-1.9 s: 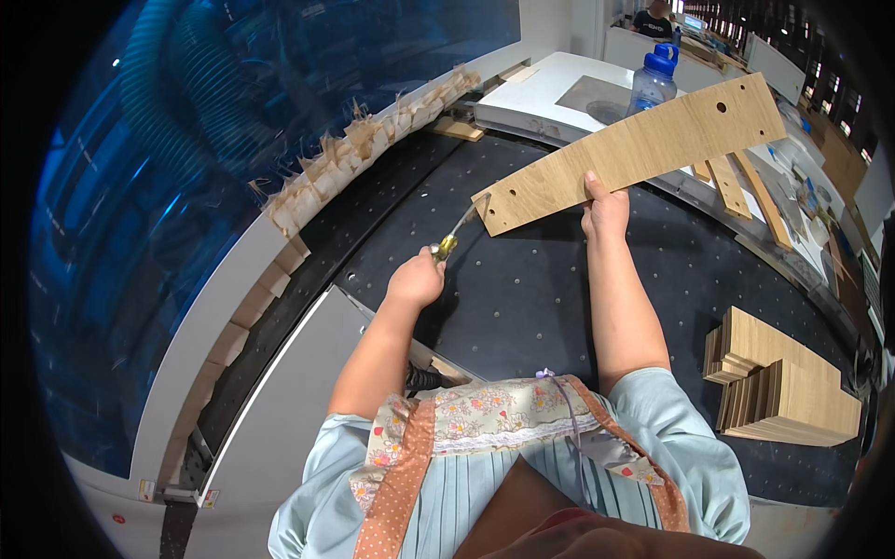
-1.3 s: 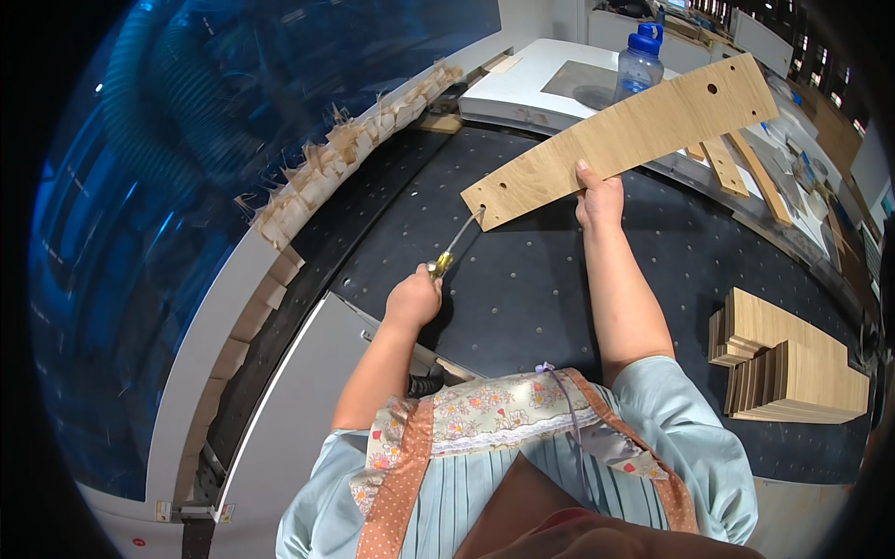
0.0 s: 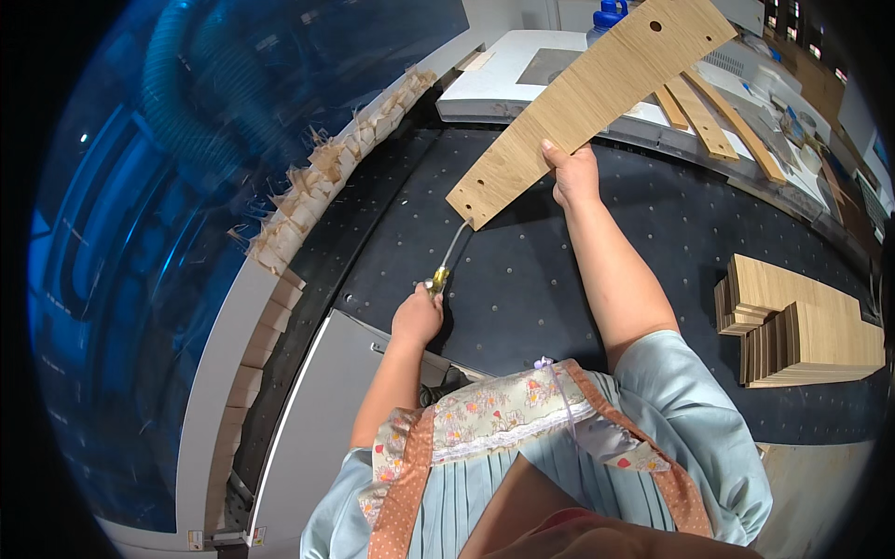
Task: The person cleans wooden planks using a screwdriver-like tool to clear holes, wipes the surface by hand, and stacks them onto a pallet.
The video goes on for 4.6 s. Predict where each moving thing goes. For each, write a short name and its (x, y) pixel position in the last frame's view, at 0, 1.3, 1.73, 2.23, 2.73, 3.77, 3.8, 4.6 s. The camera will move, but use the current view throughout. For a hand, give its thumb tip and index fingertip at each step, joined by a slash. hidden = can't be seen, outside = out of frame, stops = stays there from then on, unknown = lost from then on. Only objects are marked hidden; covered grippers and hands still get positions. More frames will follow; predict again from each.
yellow-handled air blow gun tool: (439, 278) (314, 298) (324, 295) (323, 311) stops
wooden plank with drilled holes: (587, 98) (580, 73) (595, 74) (587, 68) (568, 79) (521, 216) (519, 215) (503, 293)
left hand: (438, 296)/(425, 294) (336, 305)/(327, 304) (343, 300)/(333, 298) (351, 336)/(331, 332) (426, 301)/(406, 275) (435, 307)/(423, 285) (436, 308)/(424, 286) (465, 334)/(465, 293)
right hand: (541, 142)/(552, 127) (581, 102)/(584, 88) (594, 112)/(597, 93) (593, 100)/(595, 83) (567, 124)/(573, 108) (548, 228)/(547, 208) (546, 226)/(545, 207) (516, 335)/(521, 274)

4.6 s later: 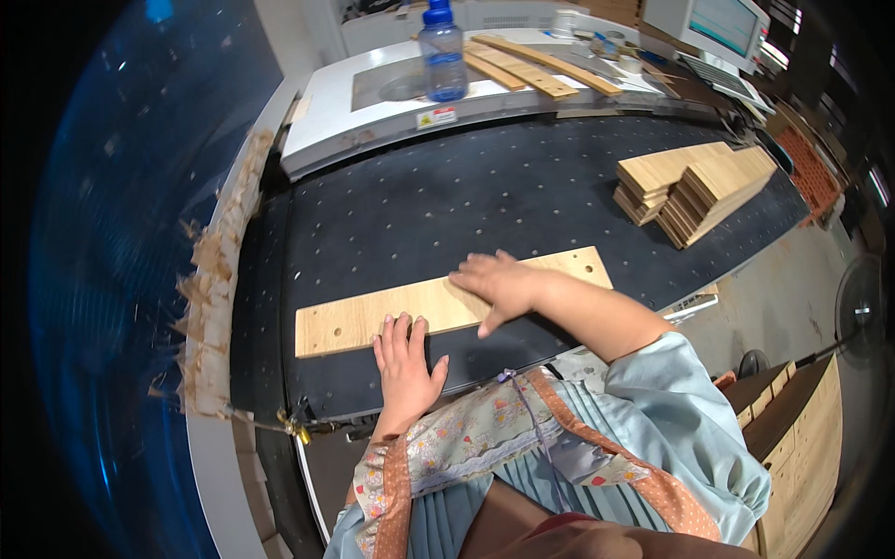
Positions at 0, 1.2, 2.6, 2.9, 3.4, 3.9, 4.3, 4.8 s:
wooden plank with drilled holes: (450, 302) (660, 286) (782, 531) (776, 533) (764, 540) (764, 537) (762, 537) (781, 530)
left hand: (441, 360)/(419, 321) (631, 296)/(642, 273) (603, 328)/(631, 297) unknown
right hand: (484, 332)/(453, 277) (641, 376)/(663, 360) (741, 492)/(758, 505) (730, 501)/(754, 510) (738, 530)/(731, 541) (742, 539)/(732, 542) (747, 538)/(732, 556) (763, 525)/(759, 549)

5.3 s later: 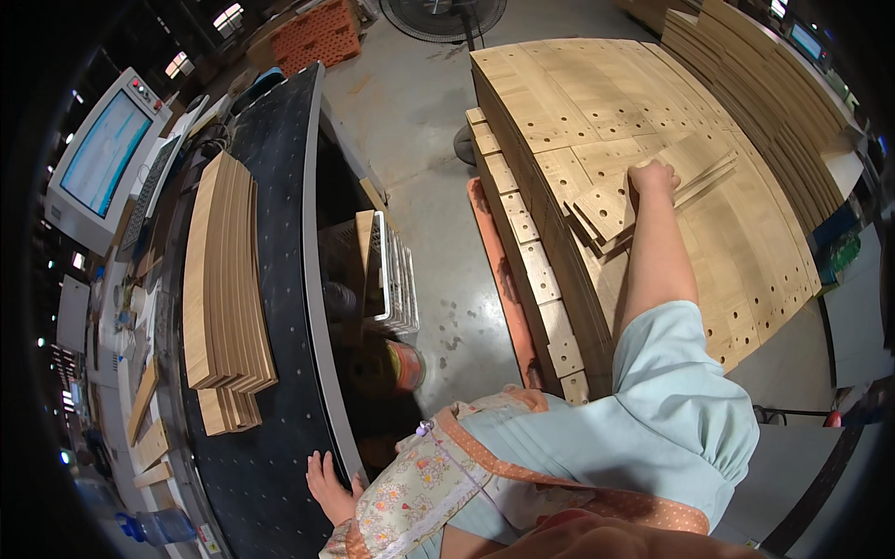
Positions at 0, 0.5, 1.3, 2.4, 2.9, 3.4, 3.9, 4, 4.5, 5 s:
plain wooden plank: hidden hidden hidden (203, 382) (214, 398) (250, 474) (286, 524) (295, 539) (301, 551) (308, 556)
left hand: (354, 480)/(325, 455) (351, 481)/(325, 456) (357, 469)/(333, 448) outside outside (306, 548)/(297, 535) outside outside outside outside
right hand: (630, 166)/(649, 166) (594, 169)/(609, 172) (385, 275)/(380, 259) (257, 447)/(236, 448) (266, 468)/(242, 460) (330, 527)/(311, 534) (323, 510)/(313, 514) (322, 507)/(311, 513) (321, 502)/(312, 508) (289, 446)/(281, 445)

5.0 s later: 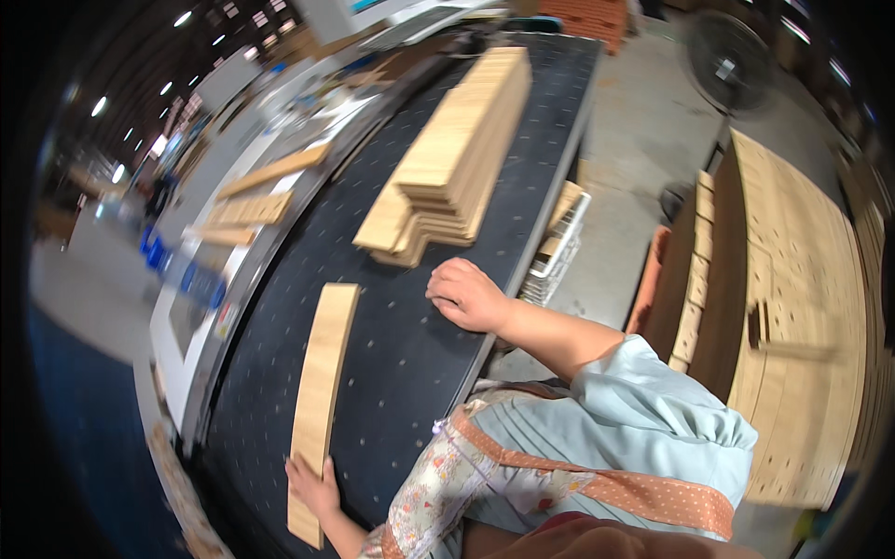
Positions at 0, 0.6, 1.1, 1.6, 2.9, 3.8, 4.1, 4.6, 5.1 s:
plain wooden plank: (316, 405) (334, 357) stops
left hand: (326, 462)/(292, 455) (333, 396)/(301, 391) (326, 392)/(298, 391) (323, 391)/(298, 390) (324, 394)/(299, 392) (321, 392)/(292, 382) (324, 391)/(294, 380) (309, 406)/(286, 401) (322, 396)/(298, 394)
right hand: (439, 303)/(432, 296) (473, 286)/(475, 284) (469, 288)/(470, 285) stops

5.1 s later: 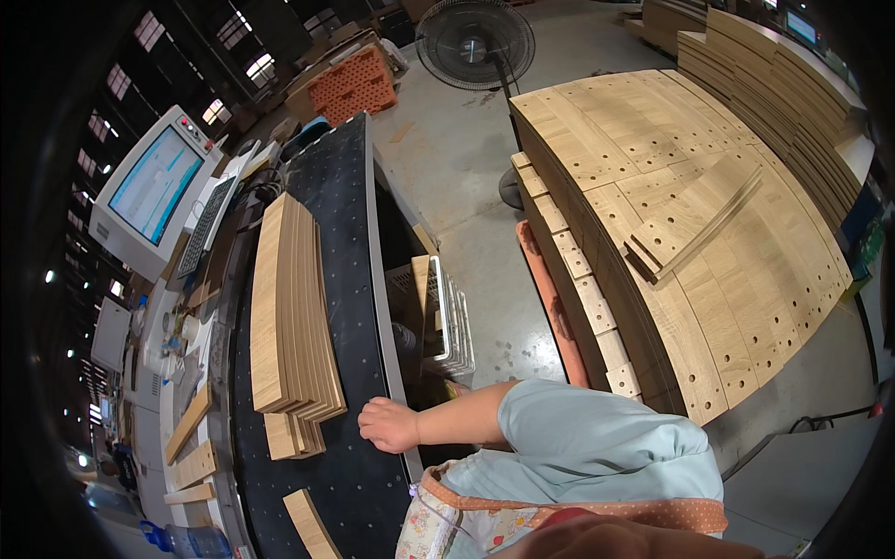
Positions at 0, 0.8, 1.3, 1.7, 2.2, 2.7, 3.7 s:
plain wooden plank: (319, 544) (319, 544) (319, 544) (319, 544) (319, 544) (319, 544) outside

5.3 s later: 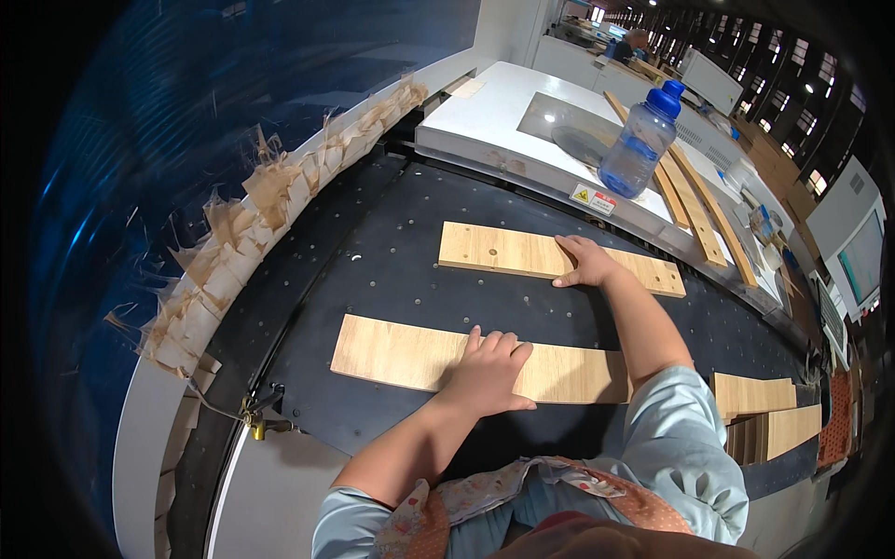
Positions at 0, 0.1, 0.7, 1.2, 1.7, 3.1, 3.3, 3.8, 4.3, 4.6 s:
plain wooden plank: (489, 366) (484, 372) (488, 399) (504, 242) (499, 197) (508, 197) (504, 194) (754, 395) stops
wooden plank with drilled holes: (562, 259) (549, 269) (531, 342) (523, 372) stops
left hand: (526, 406)/(525, 348) (526, 407)/(525, 351) (500, 415)/(507, 357) (497, 267)/(492, 233) (508, 213)/(502, 209) (507, 175)/(505, 176) (484, 170)/(487, 175) (552, 483)/(587, 451) (561, 472)/(588, 448) (638, 462)/(655, 444)
right hand: (552, 288)/(553, 238) (530, 296)/(539, 247) (520, 322)/(525, 289) (640, 480)/(655, 468) (638, 477)/(650, 469) (634, 479)/(645, 471) (629, 471)/(641, 464) (649, 477)/(659, 470) (692, 458)/(723, 457) (695, 458)/(722, 456)

